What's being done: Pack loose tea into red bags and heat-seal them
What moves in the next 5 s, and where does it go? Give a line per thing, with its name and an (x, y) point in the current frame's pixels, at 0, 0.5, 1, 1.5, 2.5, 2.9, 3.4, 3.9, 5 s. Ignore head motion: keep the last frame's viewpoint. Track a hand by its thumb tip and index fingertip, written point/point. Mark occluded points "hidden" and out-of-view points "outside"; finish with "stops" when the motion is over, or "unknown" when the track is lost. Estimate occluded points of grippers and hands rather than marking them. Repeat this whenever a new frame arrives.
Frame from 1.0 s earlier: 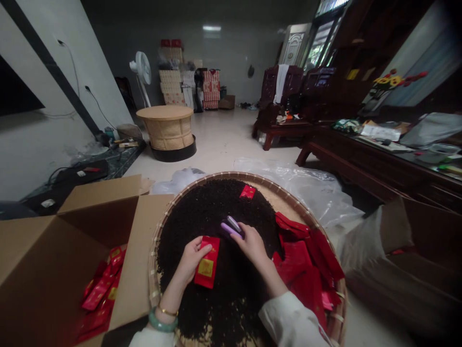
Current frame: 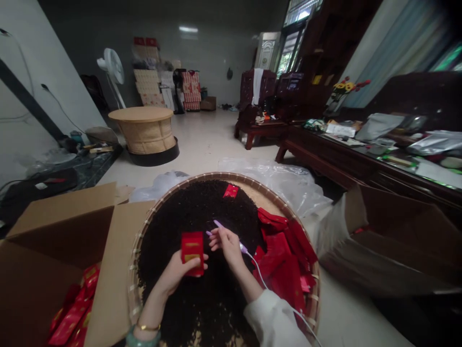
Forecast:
red tea bag with gold label: hidden hidden hidden hidden (203, 259) (202, 253) (201, 259) (198, 255) (201, 279)
left hand: (200, 258)/(201, 252) (180, 244)/(180, 232) (185, 242)/(185, 234) (186, 241)/(186, 234) (204, 253)/(207, 251) (202, 250)/(201, 250) (196, 260)/(200, 254) (196, 253)/(195, 246) (210, 265)/(214, 264)
right hand: (219, 226)/(211, 235) (266, 221)/(265, 220) (266, 222)/(268, 224) (268, 224)/(270, 221) (215, 242)/(208, 230) (212, 246)/(215, 227) (219, 255)/(207, 253) (216, 256)/(216, 236) (207, 261)/(207, 268)

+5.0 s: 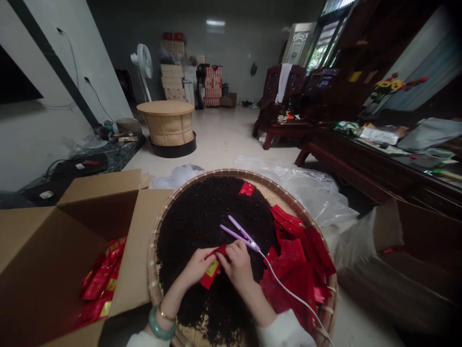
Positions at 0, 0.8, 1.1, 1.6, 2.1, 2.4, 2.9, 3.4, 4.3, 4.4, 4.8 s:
red tea bag with gold label: (212, 267) (215, 253) (215, 255) (214, 247) (208, 239) (203, 236) (197, 229) stops
left hand: (222, 255)/(226, 255) (212, 244)/(216, 242) (210, 242)/(216, 244) (210, 250)/(212, 230) (204, 245)/(211, 226) (201, 241)/(206, 226) (199, 234)/(196, 219) (194, 230)/(188, 217) (195, 231)/(190, 218) (196, 231)/(191, 218) (199, 232)/(194, 219)
right hand: (220, 251)/(219, 258) (221, 248)/(212, 249) (219, 256)/(211, 251) (223, 238)/(208, 244) (214, 222)/(202, 227) (225, 221)/(211, 235) (220, 242)/(223, 224) (191, 248)/(192, 225) (197, 247)/(198, 236) (197, 246)/(198, 237) (215, 219)/(215, 221)

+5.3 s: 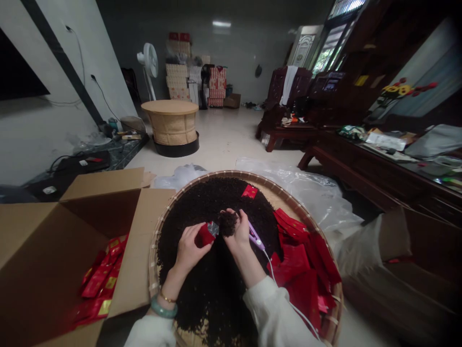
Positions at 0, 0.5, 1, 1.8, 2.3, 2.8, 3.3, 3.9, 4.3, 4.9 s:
red tea bag with gold label: (207, 233) (206, 235) (203, 234) (217, 237) (208, 244) (209, 244) (218, 261) (221, 241) (211, 254) (213, 249)
handful of loose black tea: (228, 224) (216, 224) hidden hidden hidden hidden hidden hidden hidden hidden
left hand: (208, 239)/(206, 224) (209, 241)/(206, 224) (210, 239)/(201, 224) (217, 253)/(217, 239) (215, 251)/(215, 245) (215, 248)/(219, 239) (219, 245)/(221, 245) (222, 266)/(222, 253) (215, 236)/(216, 239) (223, 252)/(219, 243)
right hand: (239, 208)/(229, 211) (230, 207)/(215, 212) (223, 218)/(214, 218) (229, 223)/(228, 228) (220, 248)/(212, 246) (221, 247)/(215, 246) (217, 235)/(223, 241) (230, 221)/(236, 231) (217, 233)/(223, 239) (230, 227)/(231, 228)

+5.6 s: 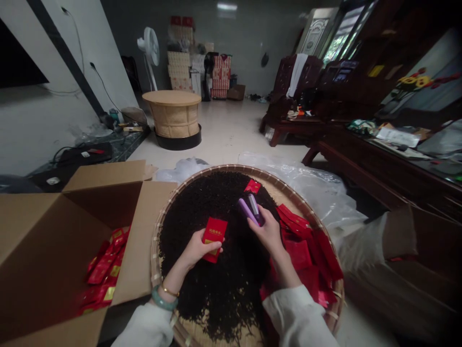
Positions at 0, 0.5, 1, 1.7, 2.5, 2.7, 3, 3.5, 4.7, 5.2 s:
purple heat sealer: (252, 212) (226, 231) (223, 231) (217, 233) (222, 231) (222, 232) (216, 236) (213, 237) (228, 228) (245, 236)
red tea bag with gold label: (214, 240) (216, 249) (216, 249) (209, 257) (212, 253) (212, 254) (210, 259) (208, 261) (212, 250) (210, 246)
left hand: (223, 244)/(219, 235) (225, 253)/(222, 242) (221, 239)/(219, 227) (215, 230)/(216, 228) (223, 245)/(219, 242) (222, 243)/(220, 237) (217, 234)/(218, 230) (216, 233)/(218, 232) (221, 243)/(219, 236) (216, 232)/(212, 232)
right hand: (248, 220)/(252, 206) (228, 237)/(222, 226) (228, 237)/(221, 229) (218, 236)/(215, 234) (223, 235)/(220, 230) (223, 235)/(220, 231) (220, 239)/(218, 235) (219, 239)/(217, 236) (228, 233)/(227, 227) (225, 231)/(224, 226)

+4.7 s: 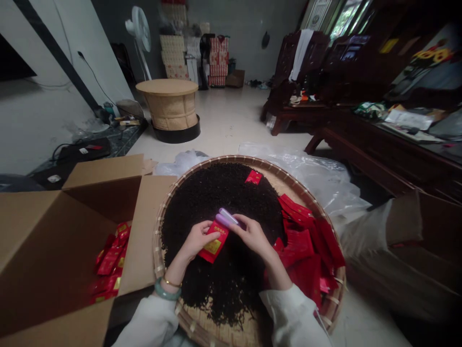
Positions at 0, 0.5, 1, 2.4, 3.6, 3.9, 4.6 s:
purple heat sealer: (228, 220) (243, 230) stops
red tea bag with gold label: hidden hidden hidden hidden (236, 225) (224, 233) (224, 254)
red tea bag with gold label: hidden hidden hidden hidden (242, 249) (241, 261) (249, 297)
left hand: (222, 234)/(220, 228) (217, 224)/(213, 224) (214, 221)/(213, 232) (209, 222)/(210, 211) (232, 241)/(230, 238) (218, 228)/(217, 228) (228, 246)/(226, 232)
right hand: (229, 224)/(228, 219) (226, 223)/(225, 218) (221, 224)/(219, 233) (285, 218)/(287, 212) (254, 240)/(254, 232) (253, 250)/(251, 249) (229, 238)/(223, 222)

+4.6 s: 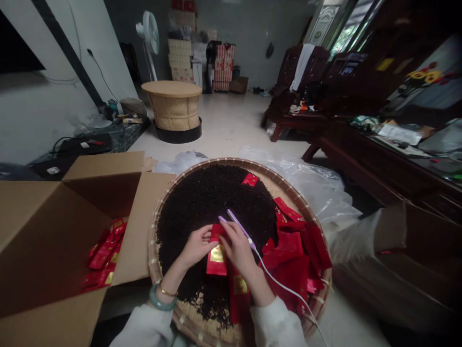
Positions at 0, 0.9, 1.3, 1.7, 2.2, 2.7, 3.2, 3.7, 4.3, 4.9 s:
red tea bag with gold label: (217, 251) (216, 234) (217, 238) (215, 239) (217, 236) (210, 233) stops
handful of loose black tea: hidden hidden hidden hidden hidden hidden hidden hidden (258, 213) (242, 216)
left hand: (221, 243)/(220, 230) (212, 231)/(215, 225) (209, 226)/(216, 222) (207, 223)/(214, 224) (213, 246)/(216, 220) (206, 238)/(212, 223) (208, 234)/(210, 219) stops
right hand: (223, 235)/(217, 219) (221, 242)/(218, 232) (219, 241)/(212, 231) (225, 233)/(215, 231) (227, 227)/(215, 227) (221, 222)/(205, 230) (241, 219)/(260, 205) (242, 214)/(252, 205) (252, 210)/(254, 208) (251, 204)/(246, 203)

